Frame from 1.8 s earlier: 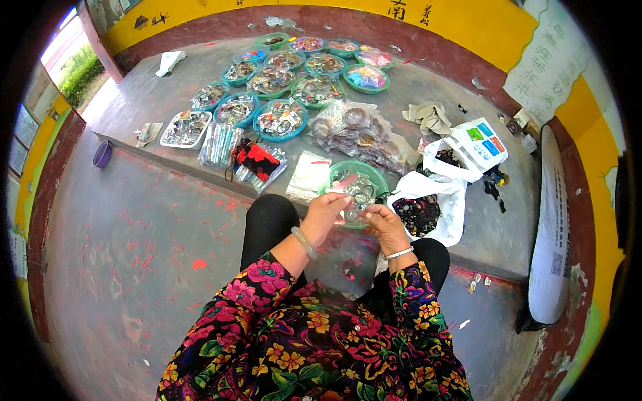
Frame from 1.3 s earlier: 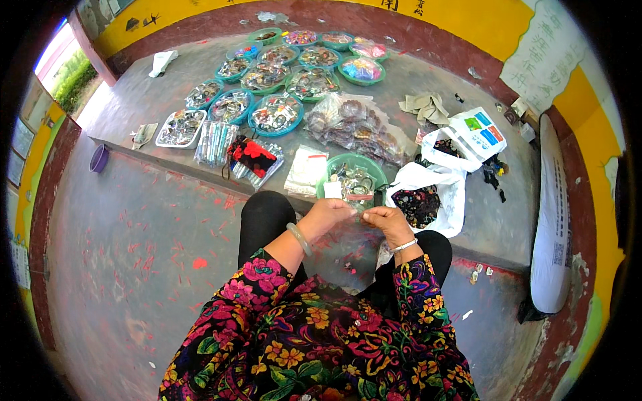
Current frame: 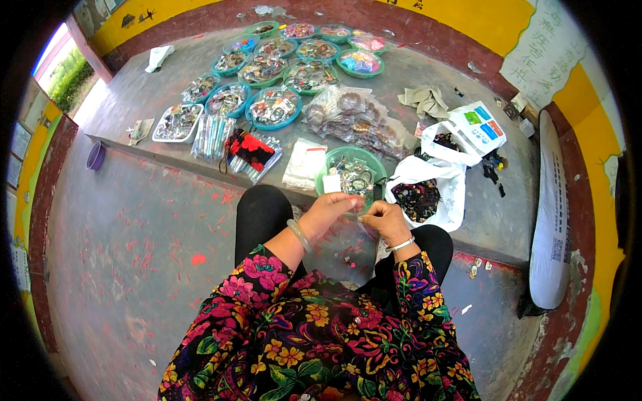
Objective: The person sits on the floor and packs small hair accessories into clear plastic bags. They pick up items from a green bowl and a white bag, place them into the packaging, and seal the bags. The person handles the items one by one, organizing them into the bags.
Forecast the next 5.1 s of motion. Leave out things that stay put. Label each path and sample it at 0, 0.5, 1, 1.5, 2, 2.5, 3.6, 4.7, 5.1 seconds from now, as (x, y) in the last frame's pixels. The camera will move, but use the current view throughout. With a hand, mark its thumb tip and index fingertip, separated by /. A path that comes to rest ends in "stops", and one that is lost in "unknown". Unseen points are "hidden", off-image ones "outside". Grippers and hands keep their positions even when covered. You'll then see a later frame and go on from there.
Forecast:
small clear plastic bag: (351, 221) (354, 232) (357, 216) (357, 220) (358, 218) (359, 215) (360, 212) (351, 222) (354, 219)
left hand: (354, 204)/(359, 204) (350, 227)/(354, 227) (349, 205)/(351, 204) (355, 210)/(354, 211) (355, 209)/(354, 209) (357, 207)/(348, 210) (354, 208)/(347, 210) (348, 218)/(344, 215) (353, 210)/(352, 208)
right hand: (361, 220)/(370, 220) (360, 233)/(368, 230) (372, 211)/(371, 209) (376, 207)/(374, 208) (374, 207)/(370, 208) (380, 198)/(368, 206) (380, 197)/(368, 203) (358, 224)/(362, 225) (359, 220)/(362, 221)

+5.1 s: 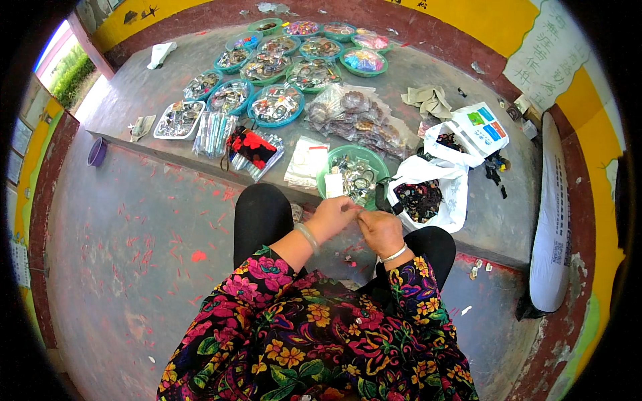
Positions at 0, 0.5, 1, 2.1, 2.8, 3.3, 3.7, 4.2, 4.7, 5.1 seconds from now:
small clear plastic bag: (356, 219) (355, 216) (356, 212) (358, 212) (361, 203) (359, 206) (355, 207) stops
black hair tie: hidden hidden hidden (425, 205) (379, 187) (370, 195) (366, 198) (368, 203) stops
left hand: (355, 210)/(355, 207) (352, 205)/(356, 204) (353, 209)/(360, 208) (354, 211)/(360, 212) (354, 200)/(361, 199) (356, 197)/(365, 198) (352, 197)/(361, 200) (351, 200)/(359, 206) (347, 194)/(355, 200) (347, 196)/(356, 202)
right hand: (361, 220)/(364, 221) (360, 220)/(363, 221) (429, 190)/(429, 190) (426, 197)/(425, 197) (387, 185)/(386, 185) (377, 193)/(376, 194) (376, 208)/(375, 177) (373, 213)/(367, 199) (371, 218)/(364, 193) (377, 207)/(372, 199)

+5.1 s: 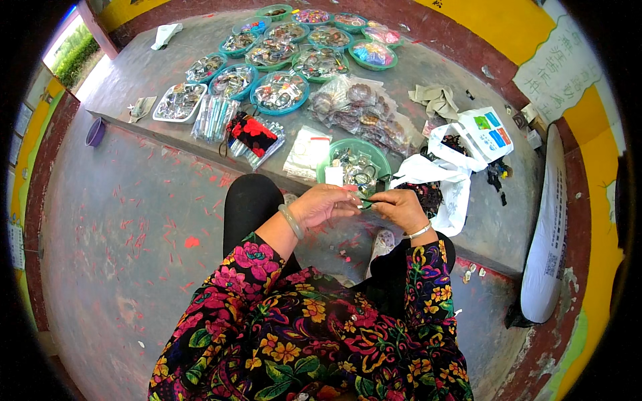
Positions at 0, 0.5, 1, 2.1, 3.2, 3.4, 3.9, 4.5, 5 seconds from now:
black hair tie: (367, 203) (362, 198) (360, 202) (363, 202) (359, 213) (358, 214) (357, 216) (362, 211) (361, 210)
left hand: (347, 193)/(356, 199) (354, 202)/(356, 207) (351, 204)/(356, 209) (352, 203)/(361, 204) (356, 203)/(367, 204) (357, 202)/(368, 203) (358, 203)/(368, 205) stops
right hand: (377, 205)/(373, 197) (373, 198)/(370, 192) (371, 202)/(369, 199) (372, 200)/(373, 196) (368, 204)/(366, 199) (366, 209)/(362, 203) (363, 215)/(360, 210) (370, 201)/(367, 197) (370, 194)/(369, 187)

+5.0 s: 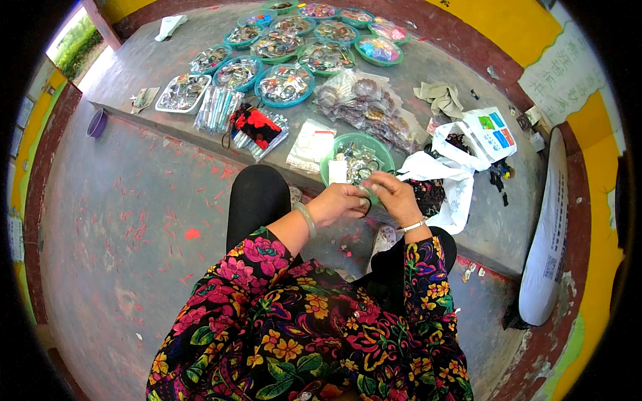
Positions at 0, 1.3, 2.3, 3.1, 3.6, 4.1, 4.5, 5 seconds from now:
small clear plastic bag: (365, 196) (363, 191) (361, 191) (362, 191) (356, 185) (349, 189) (349, 193) (362, 198)
black hair tie: (364, 205) (360, 200) (360, 197) (361, 196) (355, 187) (351, 188) (351, 191) (360, 201)
thin red adhesive backing strip: hidden (362, 175) (359, 175) (360, 176) (354, 165) (350, 163) (351, 169) (364, 181)
left hand: (363, 200)/(369, 200) (357, 184)/(362, 189) (355, 178)/(363, 176) (358, 181)/(367, 177) (348, 170)/(358, 167) (343, 167)/(354, 168) (344, 170)/(353, 172) (359, 184)/(367, 182)
right hand: (374, 189)/(373, 182) (368, 188)/(368, 192) (370, 185)/(369, 187) (366, 189)/(365, 188) (363, 196)/(362, 196) (355, 206)/(358, 211) (351, 209)/(353, 212) (371, 187)/(368, 183)

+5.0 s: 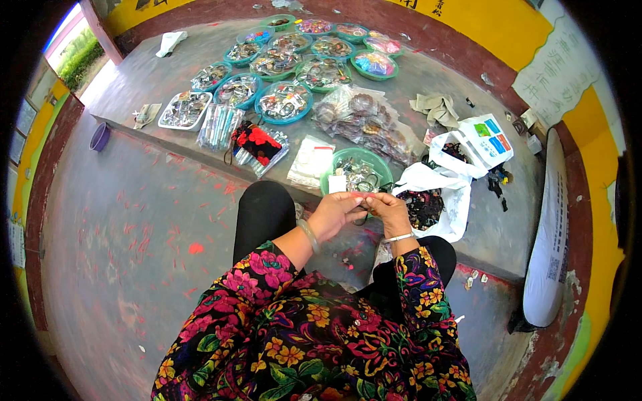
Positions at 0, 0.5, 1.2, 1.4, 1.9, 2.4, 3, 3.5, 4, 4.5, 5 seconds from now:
thin red adhesive backing strip: (362, 194) (363, 195) (363, 196) (361, 195) hidden hidden hidden hidden (364, 201) (389, 202) hidden
left hand: (357, 197)/(366, 195) (357, 197)/(368, 196) (358, 200)/(369, 199) (356, 199)/(366, 198) (356, 204)/(362, 197) (356, 208)/(359, 204) (356, 212)/(361, 204) (356, 213)/(363, 202) (359, 208)/(362, 204) (356, 199)/(364, 201) (355, 202)/(363, 205)
right hand: (369, 199)/(366, 196) (374, 194)/(370, 197) (374, 196)/(370, 199) (381, 193)/(380, 193) (363, 204)/(364, 196) (361, 205)/(361, 200) (362, 205)/(364, 203) (365, 207)/(367, 206) (366, 204)/(366, 204) (402, 200)/(400, 200) (456, 299)/(456, 299)

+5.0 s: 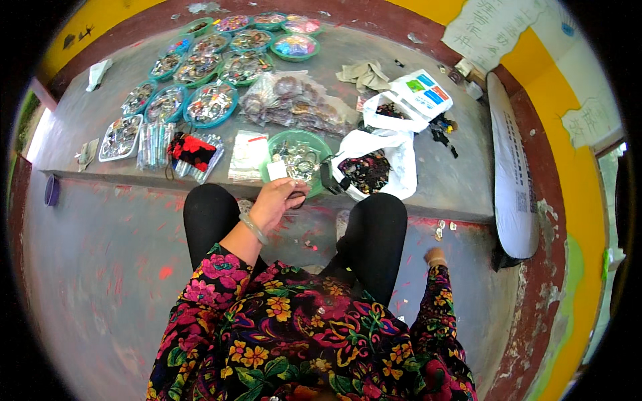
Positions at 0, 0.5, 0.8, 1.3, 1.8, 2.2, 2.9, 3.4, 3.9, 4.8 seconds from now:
black hair tie: (296, 199) (300, 199) (300, 196) (305, 200) (307, 203) (307, 201) (305, 200) (305, 197) (307, 197) (312, 201)
right hand: (429, 251)/(429, 252) (415, 187)/(411, 185) (315, 177)/(312, 171) (315, 182)/(315, 182) (316, 184)/(310, 177) (319, 186)/(312, 181) (318, 184)/(309, 181) (312, 182)/(312, 180) (317, 179)/(315, 178) (318, 183)/(318, 184)

